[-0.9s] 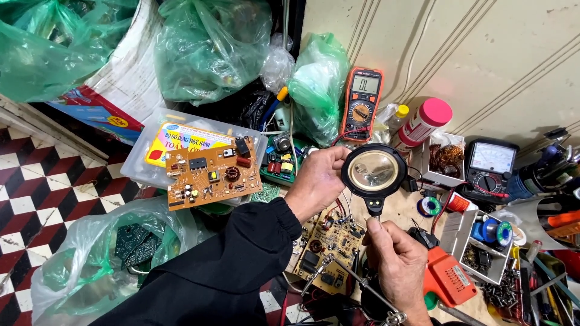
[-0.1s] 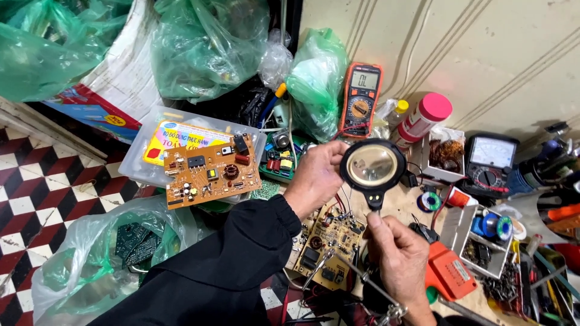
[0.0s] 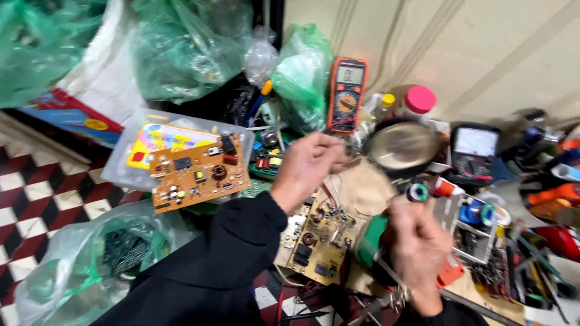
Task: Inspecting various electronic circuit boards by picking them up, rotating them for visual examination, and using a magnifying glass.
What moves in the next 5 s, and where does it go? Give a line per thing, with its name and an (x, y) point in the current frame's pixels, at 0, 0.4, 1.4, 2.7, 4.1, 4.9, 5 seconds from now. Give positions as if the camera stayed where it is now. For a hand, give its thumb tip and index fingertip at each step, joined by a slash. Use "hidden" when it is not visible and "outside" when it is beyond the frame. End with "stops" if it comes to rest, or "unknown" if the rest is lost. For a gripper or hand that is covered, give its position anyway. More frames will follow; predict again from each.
black magnifying glass on helping-hands stand: (402, 148) (466, 101) (402, 121) stops
left hand: (340, 154)/(342, 149) (337, 144)/(334, 138) (329, 168)/(327, 165) (333, 277)/(335, 272) (343, 278)/(345, 272) (371, 288)/(371, 280) (369, 287)/(369, 280)
right hand: (399, 204)/(388, 216) (426, 144)/(423, 156) (388, 165)/(391, 160) (342, 268)/(336, 266) (361, 272)/(356, 272) (385, 285)/(380, 282) (384, 285)/(379, 282)

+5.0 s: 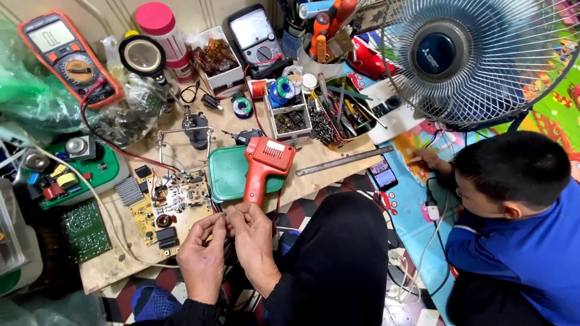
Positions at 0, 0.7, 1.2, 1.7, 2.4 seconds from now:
pale yellow circuit board with heatsink: (170, 209) (170, 209) (170, 209) (170, 209) (182, 216)
left hand: (222, 225)/(222, 219) (219, 228)/(218, 218) (208, 236)/(210, 233) (197, 244)/(196, 240) (174, 242)/(166, 247)
right hand: (231, 213)/(228, 214) (227, 212)/(220, 216) (221, 219)/(216, 226) (208, 231)/(204, 231) (225, 171)/(222, 167)

